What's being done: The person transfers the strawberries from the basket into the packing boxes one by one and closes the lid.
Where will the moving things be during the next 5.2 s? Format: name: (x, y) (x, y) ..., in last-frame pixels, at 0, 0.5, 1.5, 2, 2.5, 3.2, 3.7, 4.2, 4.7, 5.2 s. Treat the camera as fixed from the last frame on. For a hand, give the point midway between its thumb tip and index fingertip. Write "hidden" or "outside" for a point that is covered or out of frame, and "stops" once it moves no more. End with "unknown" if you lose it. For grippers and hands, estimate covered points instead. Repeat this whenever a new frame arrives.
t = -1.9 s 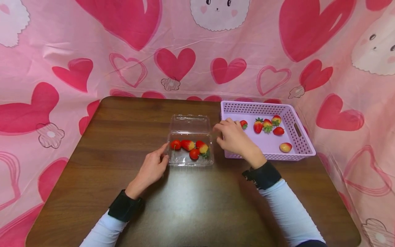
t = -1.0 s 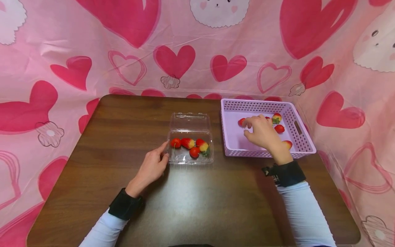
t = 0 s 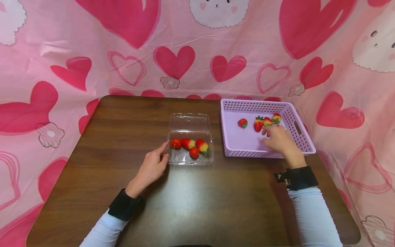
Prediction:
red and yellow strawberry: hidden hidden hidden (279, 143) (278, 142) (277, 142) (276, 141) (275, 139) (273, 135) (269, 134)
right hand: (265, 138) (275, 140) (285, 145) (283, 145) (281, 144) (279, 146) (279, 144) (277, 141) (273, 136) (270, 134)

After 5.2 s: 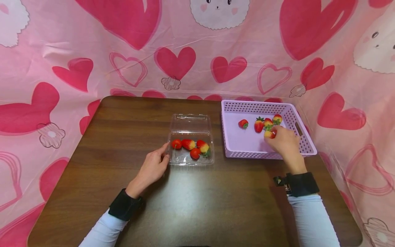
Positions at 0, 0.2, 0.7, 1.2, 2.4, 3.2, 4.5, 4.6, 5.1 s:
red and yellow strawberry: (270, 135) (268, 135) (262, 134) (258, 134) (248, 135) (242, 137) (233, 138) (232, 138) (227, 138)
right hand: (271, 135) (268, 135) (262, 134) (258, 134) (248, 135) (242, 136) (231, 138) (230, 138) (225, 138)

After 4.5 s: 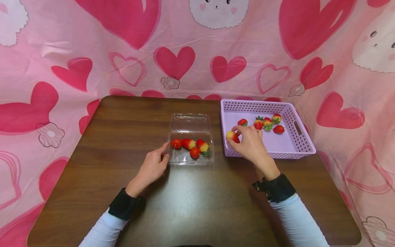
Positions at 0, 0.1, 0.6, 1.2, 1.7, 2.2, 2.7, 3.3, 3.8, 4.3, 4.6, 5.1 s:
red and yellow strawberry: (233, 137) (231, 137) (226, 137) (220, 138) (217, 138) (210, 140) (204, 143) (198, 145) (195, 145) (189, 147) (186, 149) (183, 149)
right hand: (231, 137) (230, 137) (224, 138) (218, 139) (214, 140) (208, 142) (201, 144) (195, 146) (191, 147) (186, 149) (182, 150) (180, 151)

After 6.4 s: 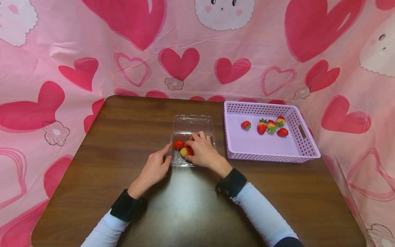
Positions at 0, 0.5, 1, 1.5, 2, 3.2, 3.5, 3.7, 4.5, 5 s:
right hand: (184, 154) (185, 151) (193, 145) (201, 138) (213, 129) (241, 119) (243, 118) (244, 118) (245, 120) (245, 123)

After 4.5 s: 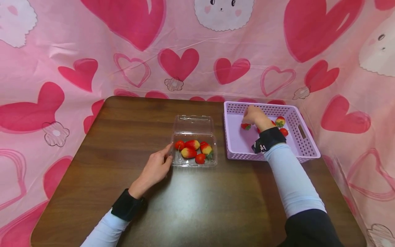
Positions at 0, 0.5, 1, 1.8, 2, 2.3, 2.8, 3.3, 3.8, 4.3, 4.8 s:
right hand: (245, 120) (245, 123) (247, 126) (246, 128) stops

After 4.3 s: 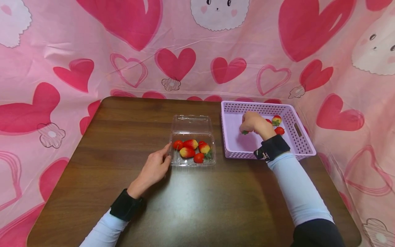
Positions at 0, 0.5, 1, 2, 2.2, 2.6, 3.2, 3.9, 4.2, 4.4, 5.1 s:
small red strawberry: (245, 131) (242, 133) (240, 133) (237, 130) (237, 129) (234, 129) (232, 131) (226, 132) (224, 133) (222, 134) (214, 140)
right hand: (243, 129) (242, 130) (239, 130) (236, 131) (235, 130) (233, 130) (230, 131) (225, 132) (222, 134) (220, 135) (211, 141)

